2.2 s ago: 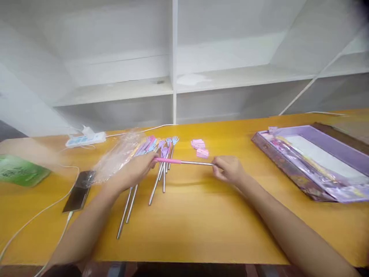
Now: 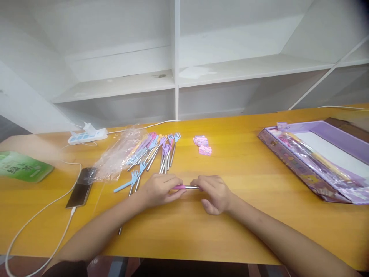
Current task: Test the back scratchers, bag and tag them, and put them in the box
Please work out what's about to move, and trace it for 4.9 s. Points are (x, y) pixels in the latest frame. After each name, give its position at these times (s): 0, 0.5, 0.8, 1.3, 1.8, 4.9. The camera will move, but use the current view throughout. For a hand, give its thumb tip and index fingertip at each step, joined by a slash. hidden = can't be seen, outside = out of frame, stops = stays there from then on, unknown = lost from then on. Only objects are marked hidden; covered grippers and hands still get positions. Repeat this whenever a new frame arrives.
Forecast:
pink telescopic back scratcher: (186, 187) (188, 187) (186, 181) (192, 178) (215, 190) (188, 165)
left hand: (183, 189)/(181, 188) (184, 190)/(180, 190) (177, 185)/(177, 186) (150, 184)/(152, 186) (130, 191)/(130, 193) (174, 168)/(176, 168)
right hand: (200, 199)/(191, 187) (195, 189)/(193, 189) (188, 182)/(193, 186) (238, 174)/(241, 182) (302, 188)/(303, 189) (197, 162)/(195, 153)

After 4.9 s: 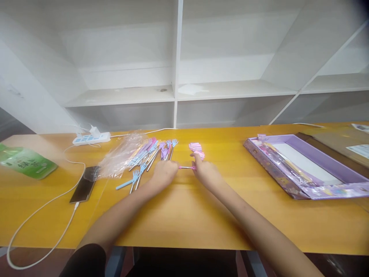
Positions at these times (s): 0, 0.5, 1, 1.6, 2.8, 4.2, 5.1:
pink telescopic back scratcher: (184, 168) (204, 173) (210, 175) (181, 176) (184, 176) (192, 174) (202, 172)
clear plastic bag: hidden hidden hidden hidden hidden (144, 151) (200, 174)
left hand: (172, 169)/(174, 170) (128, 167)/(127, 169) (132, 167)/(131, 170) (170, 178)/(172, 181) (182, 178)/(185, 177) (155, 147)/(155, 148) (173, 166)/(174, 169)
right hand: (192, 165)/(191, 157) (270, 175)/(265, 170) (278, 175)/(275, 168) (190, 172)/(182, 166) (185, 171)/(182, 174) (194, 162)/(193, 173) (195, 170)/(194, 162)

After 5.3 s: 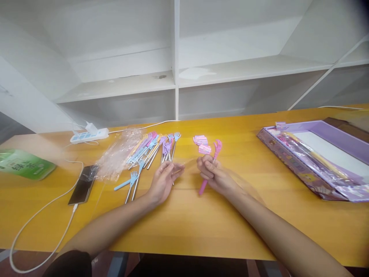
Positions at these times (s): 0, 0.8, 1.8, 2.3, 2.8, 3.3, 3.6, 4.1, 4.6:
pink telescopic back scratcher: (210, 168) (210, 169) (203, 175) (201, 177) (201, 177) (201, 179) (200, 181) (207, 181) (202, 180)
clear plastic bag: (216, 172) (199, 166) (182, 163) (184, 163) (186, 167) (185, 167) (184, 166) (191, 172) (190, 172)
left hand: (174, 164)/(176, 168) (195, 200)/(204, 184) (180, 167)/(180, 161) (186, 178)/(188, 163) (191, 183)/(189, 163) (185, 178)/(188, 165) (184, 176)/(187, 168) (178, 171)/(171, 159) (165, 164)/(151, 149)
right hand: (204, 162)/(205, 165) (197, 158)/(199, 158) (191, 170)/(189, 168) (186, 176)/(188, 169) (189, 175)/(189, 172) (188, 177)/(190, 178) (189, 176)/(193, 180) (194, 178)/(192, 181) (191, 172)/(190, 178)

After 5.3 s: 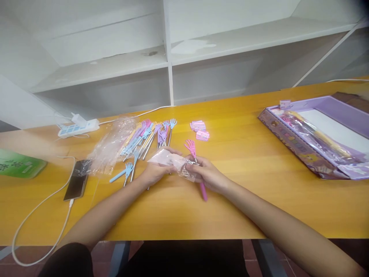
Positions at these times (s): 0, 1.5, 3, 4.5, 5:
pink telescopic back scratcher: (198, 169) (197, 172) (197, 160) (185, 160) (175, 155)
clear plastic bag: (173, 162) (176, 165) (166, 157) (161, 151) (159, 148)
left hand: (178, 170)/(173, 153) (182, 183)/(182, 158) (177, 165)/(171, 150) (173, 156)/(171, 150) (173, 156)/(169, 150)
right hand: (184, 165)/(185, 165) (181, 168)/(187, 170) (195, 159)/(197, 162) (190, 169)/(194, 163) (190, 166)/(192, 167)

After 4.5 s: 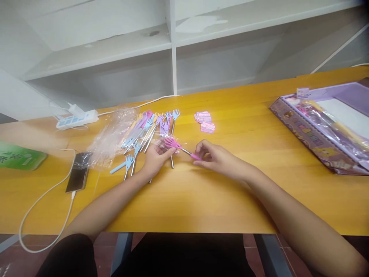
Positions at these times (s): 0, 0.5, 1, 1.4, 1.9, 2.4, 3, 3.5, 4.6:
pink telescopic back scratcher: (188, 153) (178, 148) (173, 151) (165, 149) (167, 152) (167, 152) (166, 146) (171, 145) (173, 145)
clear plastic bag: (163, 144) (161, 141) (161, 144) (160, 145) (167, 152) (169, 153) (166, 147) (171, 147) (169, 141)
left hand: (176, 149)/(173, 142) (176, 149)/(171, 143) (179, 154)/(175, 148) (178, 156)/(174, 149) (192, 177)/(190, 172) (193, 181)/(190, 174) (173, 148)/(184, 153) (182, 156)/(185, 153) (192, 171)/(190, 165)
right hand: (193, 163)/(198, 157) (194, 160)/(196, 160) (191, 163)/(187, 160) (193, 168)/(187, 166) (192, 169)/(187, 170) (195, 172)/(186, 169) (194, 171)/(192, 174) (191, 178)/(186, 176) (186, 164)/(185, 153)

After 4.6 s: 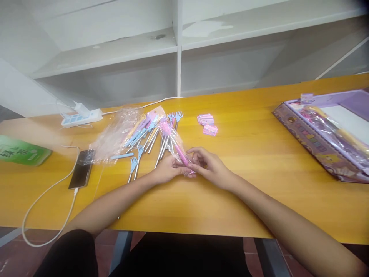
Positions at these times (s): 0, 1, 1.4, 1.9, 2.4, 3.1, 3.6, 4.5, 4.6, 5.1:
pink telescopic back scratcher: (176, 145) (198, 172) (192, 191) (193, 195) (192, 200) (194, 212) (195, 206) stops
clear plastic bag: (172, 142) (195, 165) (190, 185) (191, 190) (191, 196) (192, 204) (192, 200) stops
pink paper tag: (210, 130) (210, 130) (210, 130) (210, 130) (210, 130) (210, 130) (210, 130) (207, 133) (207, 133) (201, 144)
left hand: (195, 172)/(192, 166) (187, 165)/(186, 168) (180, 152)/(182, 146) (182, 154)/(184, 148) (184, 155)/(183, 154) (184, 160)/(184, 156) (184, 159)/(190, 153) (185, 159)/(190, 152) (185, 159)/(189, 152) (179, 154)/(187, 150)
right hand: (189, 165)/(187, 154) (192, 155)/(195, 158) (184, 176)/(185, 174) (192, 157)/(193, 144) (192, 160)/(190, 155) (192, 155)/(194, 158) (209, 137)/(204, 134) (211, 134)/(208, 134) (212, 133)/(210, 134) (207, 139)/(204, 139)

